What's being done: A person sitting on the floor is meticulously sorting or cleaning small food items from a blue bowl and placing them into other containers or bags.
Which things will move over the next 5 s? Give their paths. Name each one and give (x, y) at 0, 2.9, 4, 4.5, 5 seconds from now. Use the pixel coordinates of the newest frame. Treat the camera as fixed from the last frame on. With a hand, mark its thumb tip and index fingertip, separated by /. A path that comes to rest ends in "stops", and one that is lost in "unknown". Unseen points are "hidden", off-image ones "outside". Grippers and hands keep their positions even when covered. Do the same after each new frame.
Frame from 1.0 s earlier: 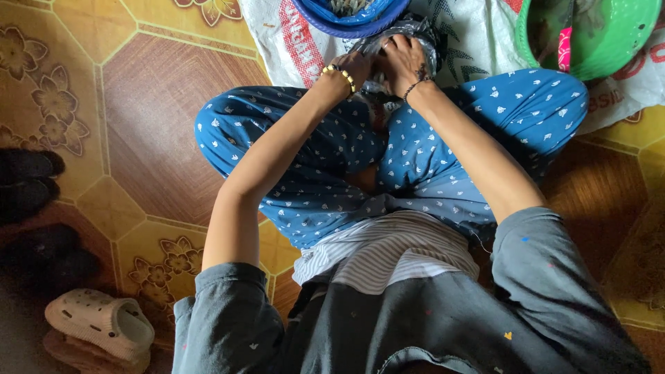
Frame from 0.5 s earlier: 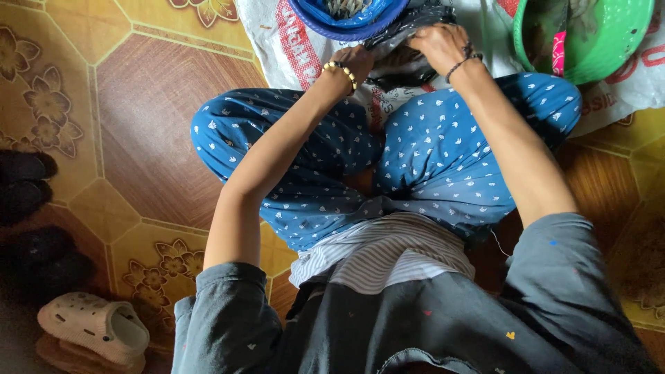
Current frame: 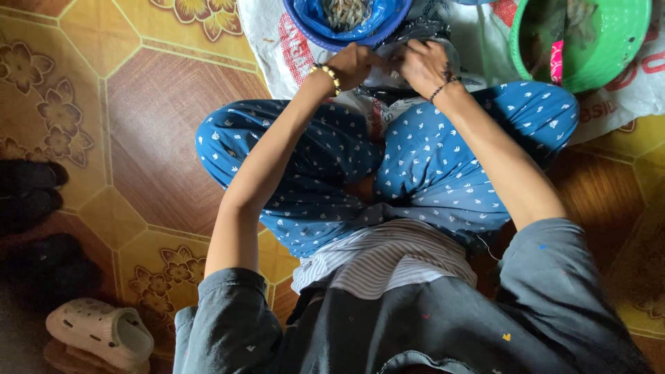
black plastic bag with clear liner: (407, 64) (389, 81) stops
small raw shrimp: hidden hidden (378, 17) outside outside
left hand: (364, 62)/(390, 67) outside (376, 21)/(375, 11) (351, 3)/outside outside

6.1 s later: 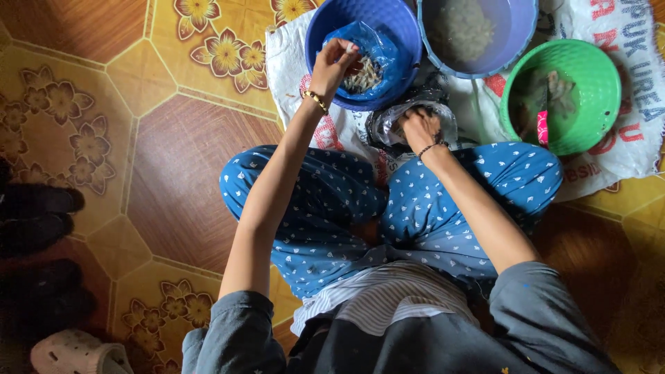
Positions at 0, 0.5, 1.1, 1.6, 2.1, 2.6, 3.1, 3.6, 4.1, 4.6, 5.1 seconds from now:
small raw shrimp: hidden (410, 122) (372, 46) (364, 46) (361, 36) (360, 36) (371, 27) hidden hidden hidden hidden
left hand: (354, 48)/(356, 49) (363, 56)/(366, 55) (371, 55)/(367, 51) (364, 50)/(362, 48) (356, 39)/(354, 38) (355, 40)/(355, 40) (345, 29)/(345, 28) (344, 36)/(346, 36) (346, 39)/(348, 39) (346, 40)/(348, 43) (367, 50)/(368, 52)
right hand: (409, 126)/(403, 123) (410, 120)/(413, 119) (377, 51)/(378, 43) (369, 44)/(369, 44) (363, 45)/(366, 49) (361, 44)/(363, 43) (371, 34)/(368, 44) (398, 76)/(398, 78) (410, 107)/(412, 108) (411, 113)/(410, 113) (417, 68)/(419, 66)

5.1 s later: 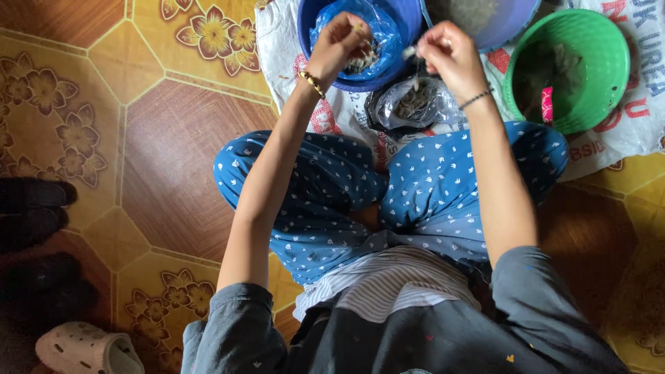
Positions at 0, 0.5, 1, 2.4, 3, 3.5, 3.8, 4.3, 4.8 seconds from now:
small raw shrimp: (409, 52) (362, 17) (363, 20) hidden hidden hidden hidden hidden hidden
small raw shrimp: hidden hidden hidden hidden hidden (403, 54) (371, 30) (357, 23) (340, 7)
left hand: (366, 29)/(367, 31) (360, 21)/(361, 19) (362, 26)/(357, 23) (334, 16)/(338, 13) (337, 20)/(340, 23) (364, 31)/(367, 26) (370, 35)/(369, 30) (356, 21)/(357, 22) (341, 14)/(343, 13)
right hand: (419, 48)/(421, 46) (369, 21)/(370, 20) (369, 12)/(365, 19) (399, 63)/(400, 67) (414, 92)/(417, 94) (409, 47)/(407, 52) (374, 24)/(377, 26) (362, 29)/(366, 23) (367, 10)/(364, 13)

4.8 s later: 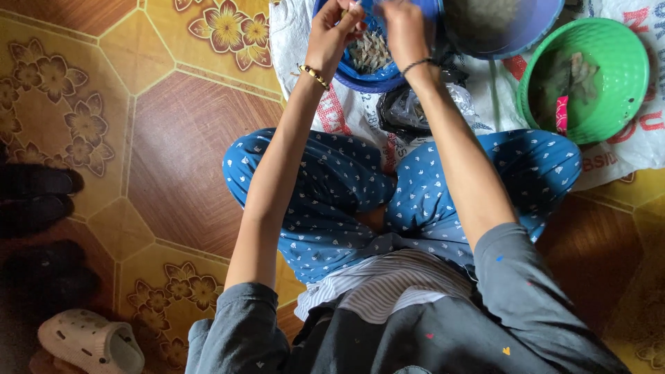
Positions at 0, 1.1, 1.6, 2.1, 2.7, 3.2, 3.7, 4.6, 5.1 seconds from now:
small raw shrimp: hidden hidden (419, 51) (385, 32) (378, 26) (375, 14) hidden hidden hidden
left hand: (358, 12)/(359, 11) (357, 19)/(359, 18) (382, 30)/(388, 24) (388, 37)/(385, 33) (372, 25)/(372, 20) (362, 14)/(369, 14) (348, 10)/(354, 8) (354, 20)/(361, 18) (368, 25)/(372, 24)
right hand: (383, 9)/(380, 11) (415, 98)/(413, 105) (426, 54)/(425, 53) (391, 26)/(394, 31) (388, 30)/(389, 31) (391, 20)/(390, 22) (383, 22)/(382, 23) (420, 94)/(424, 91) (442, 78)/(441, 76)

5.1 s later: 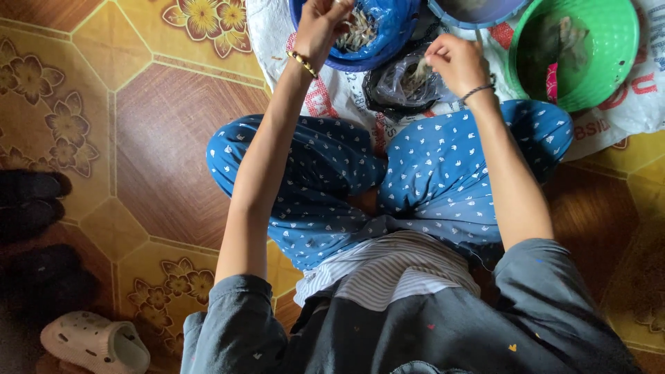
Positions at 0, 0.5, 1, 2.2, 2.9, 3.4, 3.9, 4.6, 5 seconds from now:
small raw shrimp: (422, 68) (376, 19) (368, 10) outside hidden hidden hidden hidden hidden
left hand: (348, 4)/(353, 4) (375, 26)/(373, 20) (366, 19)/(364, 14) (348, 0)/outside outside outside outside outside/(334, 4) (349, 29)/(349, 33)
right hand: (429, 57)/(427, 55) (383, 14)/(383, 12) (370, 2)/(371, 1) outside (347, 48)/(354, 47) (345, 49)/(355, 54) (355, 53)/(356, 52) (356, 59)/(366, 61) (368, 26)/(370, 23)

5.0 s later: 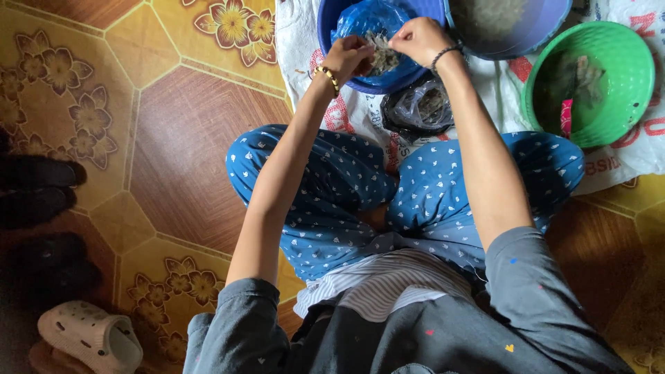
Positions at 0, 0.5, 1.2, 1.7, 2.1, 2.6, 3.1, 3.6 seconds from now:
left hand: (373, 46)/(372, 49) (377, 37)/(377, 40) (378, 40)/(377, 41) (374, 51)/(370, 48) (368, 23)/(367, 28) (362, 23)/(365, 25) (363, 28)/(366, 30) (376, 31)/(381, 31)
right hand: (392, 44)/(394, 41) (384, 43)/(384, 39) (388, 35)/(388, 36) (377, 40)/(379, 35) (400, 30)/(395, 28) (434, 86)/(429, 89) (421, 101)/(421, 97) (446, 80)/(435, 77)

